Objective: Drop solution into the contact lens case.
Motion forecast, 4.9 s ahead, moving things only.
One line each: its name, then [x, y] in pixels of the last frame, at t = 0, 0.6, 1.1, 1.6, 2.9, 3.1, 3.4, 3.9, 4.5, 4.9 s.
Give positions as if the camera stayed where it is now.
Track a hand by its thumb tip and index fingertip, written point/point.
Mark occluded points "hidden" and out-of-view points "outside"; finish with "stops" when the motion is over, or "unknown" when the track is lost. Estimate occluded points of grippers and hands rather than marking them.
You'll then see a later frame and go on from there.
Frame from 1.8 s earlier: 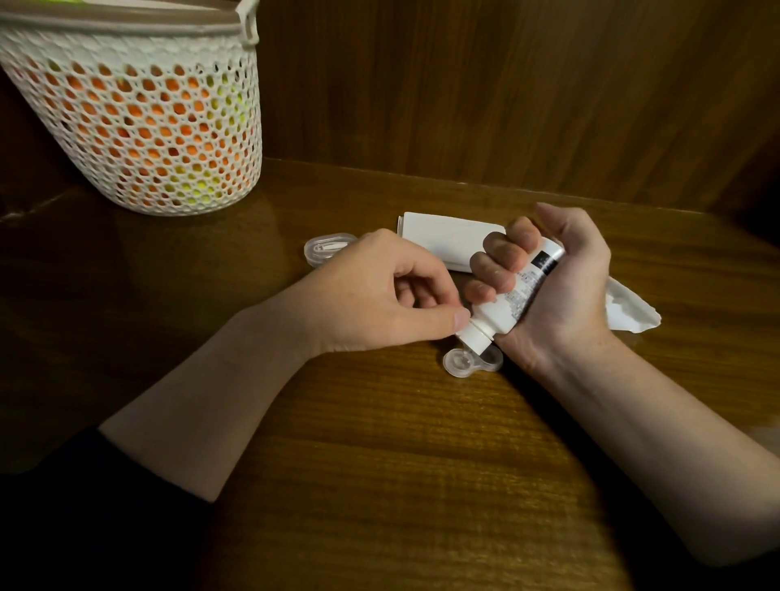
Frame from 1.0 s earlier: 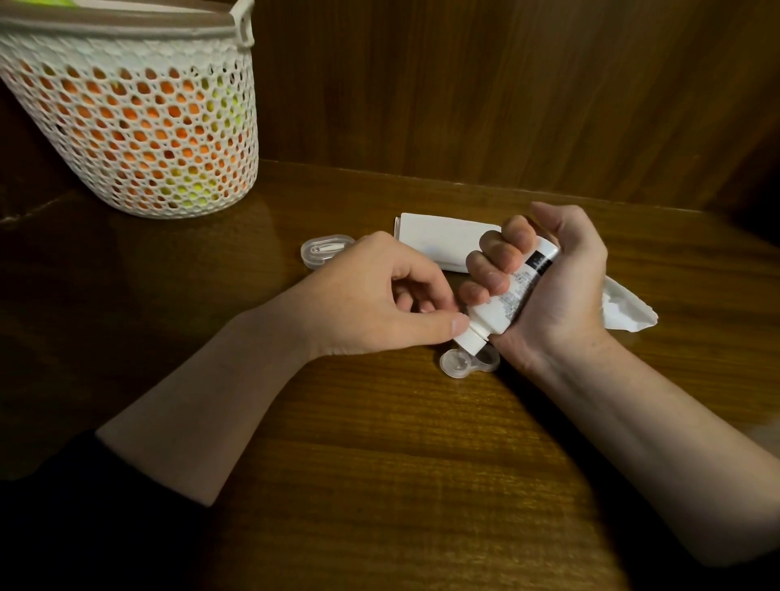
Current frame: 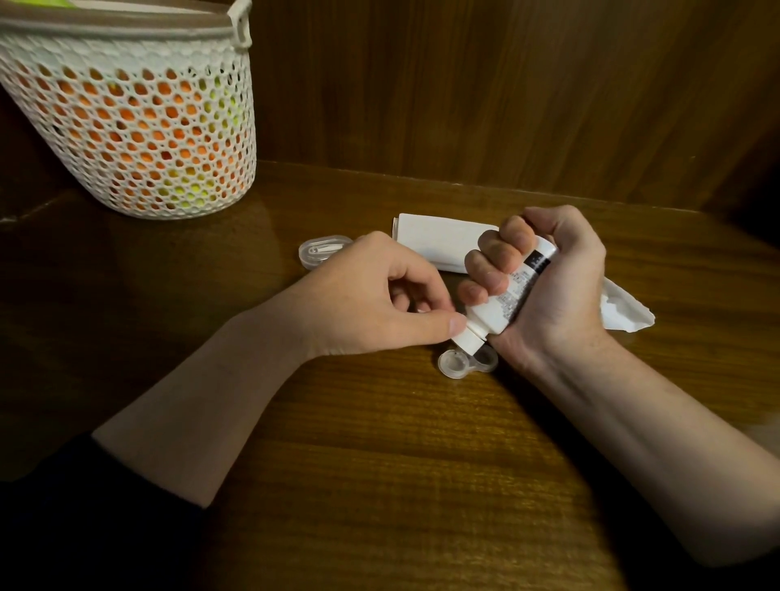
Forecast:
white lens solution bottle: [506, 294] [504, 293] [533, 284] [531, 289] [531, 288] [532, 288] [532, 288] [530, 286] [511, 292] [511, 291]
left hand: [454, 324]/[450, 324] [454, 321]/[451, 323] [458, 311]/[472, 311] [462, 319]/[474, 316] [462, 319]/[477, 314] [463, 318]/[477, 314] [463, 319]/[476, 315] [462, 319]/[475, 315] [443, 324]/[451, 329] [441, 324]/[449, 327]
right hand: [517, 215]/[529, 248] [515, 215]/[521, 246] [548, 205]/[551, 236] [542, 209]/[550, 244] [545, 208]/[553, 242] [546, 207]/[555, 241] [546, 207]/[555, 241] [543, 207]/[547, 238] [524, 211]/[529, 244] [525, 212]/[533, 246]

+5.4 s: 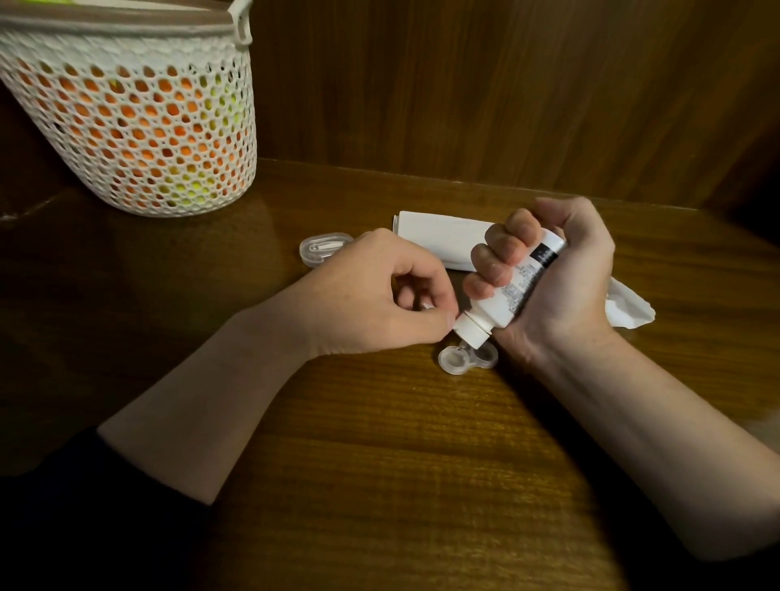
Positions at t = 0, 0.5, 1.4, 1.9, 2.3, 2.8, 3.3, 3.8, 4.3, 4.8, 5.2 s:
white lens solution bottle: [511, 288] [512, 287] [511, 287] [511, 286] [517, 282] [540, 279] stops
left hand: [443, 321]/[450, 324] [444, 320]/[452, 323] [442, 320]/[450, 323] [441, 319]/[449, 322] [445, 314]/[455, 319] [468, 311]/[481, 309] stops
right hand: [527, 205]/[534, 242] [528, 205]/[535, 242] [529, 207]/[537, 241] [528, 205]/[536, 241] [532, 202]/[532, 233] [553, 196]/[557, 229] [556, 197]/[558, 235] [557, 197]/[562, 235] stops

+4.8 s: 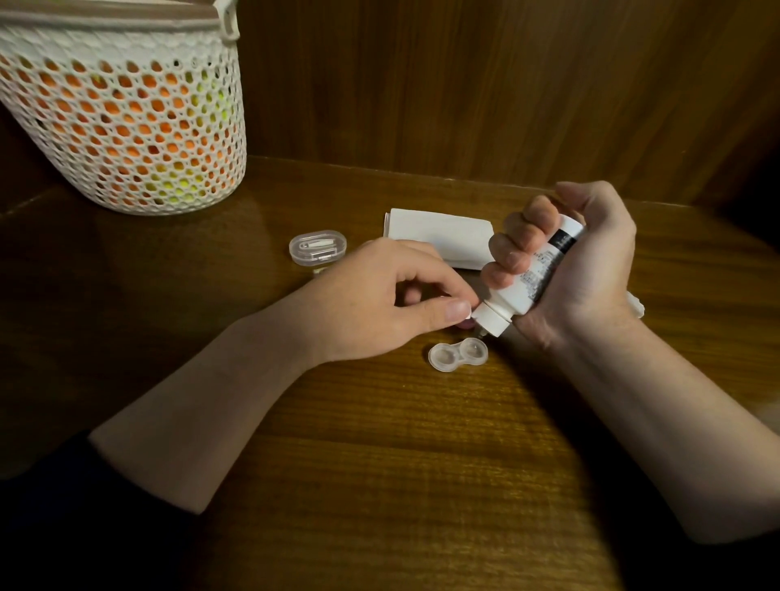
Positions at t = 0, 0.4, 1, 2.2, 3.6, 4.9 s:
white lens solution bottle: [528, 275] [529, 275] [525, 273] [499, 286] [500, 284] [524, 275]
left hand: [454, 306]/[472, 305] [454, 306]/[473, 303] [446, 300]/[462, 304] [429, 313]/[442, 317] [427, 311]/[444, 318] [445, 307]/[465, 302]
right hand: [548, 191]/[551, 231] [547, 192]/[552, 230] [547, 190]/[544, 224] [520, 202]/[522, 241] [520, 201]/[526, 239] [542, 193]/[543, 229]

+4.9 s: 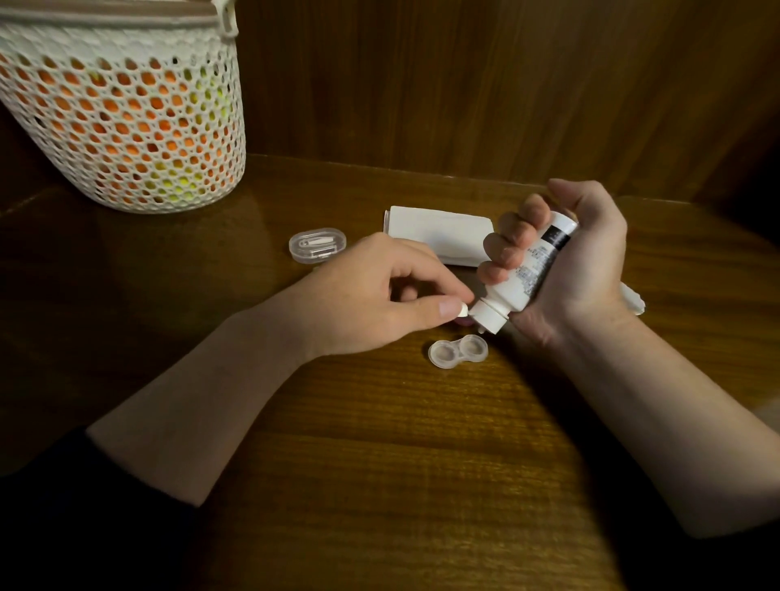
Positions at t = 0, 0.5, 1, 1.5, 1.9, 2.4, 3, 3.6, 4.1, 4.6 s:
white lens solution bottle: [524, 272] [524, 272] [525, 271] [525, 271] [525, 271] [527, 262] [498, 283] [499, 282] [507, 268] [467, 233]
left hand: [445, 303]/[465, 298] [446, 305]/[469, 299] [446, 303]/[470, 298] [445, 303]/[470, 298] [446, 302]/[472, 296] [441, 293]/[464, 290] [425, 311]/[442, 317] [424, 311]/[443, 315] [426, 287]/[445, 290] [389, 198]/[409, 208]
right hand: [542, 189]/[543, 225] [543, 187]/[544, 226] [545, 187]/[548, 227] [545, 186]/[547, 227] [546, 187]/[549, 228] [557, 175]/[544, 216] [518, 197]/[518, 240] [519, 197]/[521, 237] [538, 187]/[524, 221] [470, 176]/[453, 203]

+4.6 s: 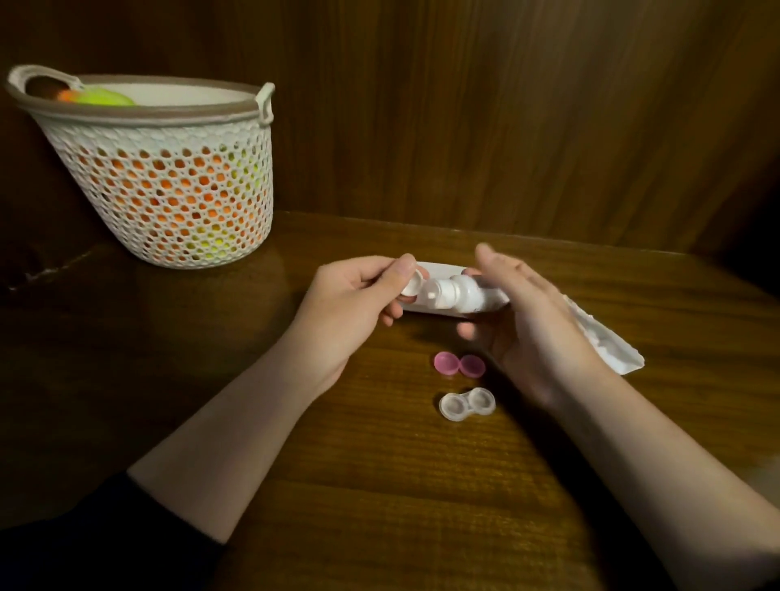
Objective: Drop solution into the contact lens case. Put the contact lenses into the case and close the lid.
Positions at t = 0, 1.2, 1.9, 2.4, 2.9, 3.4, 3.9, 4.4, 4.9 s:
white lens solution bottle: [473, 295] [470, 296] [640, 312] [743, 364] stops
pink lens case lid: [472, 366] [472, 366] [472, 366] [472, 366] [472, 366] [472, 366] [486, 322] [474, 309] [478, 343]
left hand: [403, 263]/[420, 270] [417, 282]/[420, 280] [530, 319]/[533, 299] [551, 342]/[598, 333] [457, 298]/[467, 326] [431, 311]/[453, 321] [439, 309]/[457, 310] [453, 305]/[461, 297] [460, 333]/[464, 323]
right hand: [474, 248]/[460, 265] [453, 298]/[446, 288] [596, 325]/[611, 308] [681, 362]/[759, 345] [518, 361]/[503, 318] [476, 376]/[463, 321] [479, 332]/[483, 296] [480, 326]/[480, 294] [476, 362]/[480, 328]

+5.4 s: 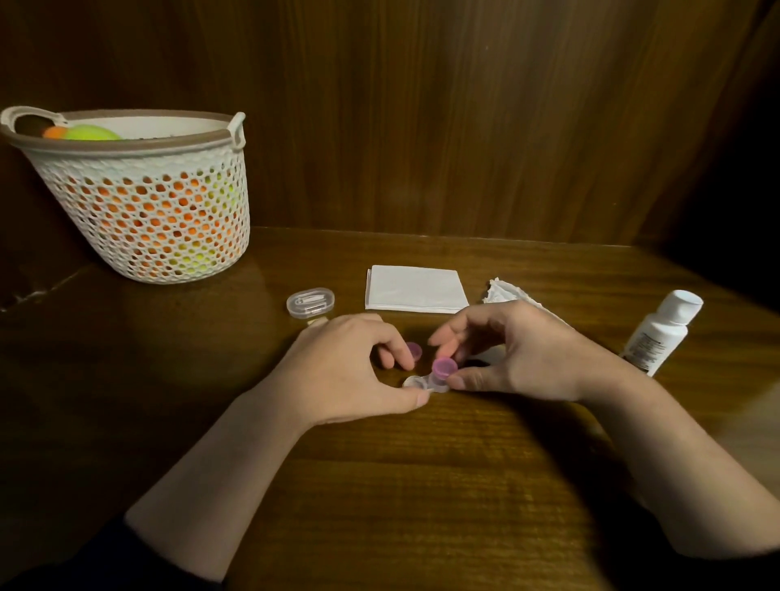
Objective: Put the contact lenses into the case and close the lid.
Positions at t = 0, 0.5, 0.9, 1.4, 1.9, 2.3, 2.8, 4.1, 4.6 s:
left hand: [430, 389]/[412, 365] [431, 390]/[418, 372] [430, 390]/[418, 377] stops
right hand: [448, 382]/[433, 343] [447, 388]/[431, 354] [448, 390]/[431, 362] [438, 400]/[427, 367] [458, 395]/[449, 377] [441, 395]/[430, 374] [443, 392]/[432, 373] [436, 397]/[441, 378] [441, 395]/[430, 375]

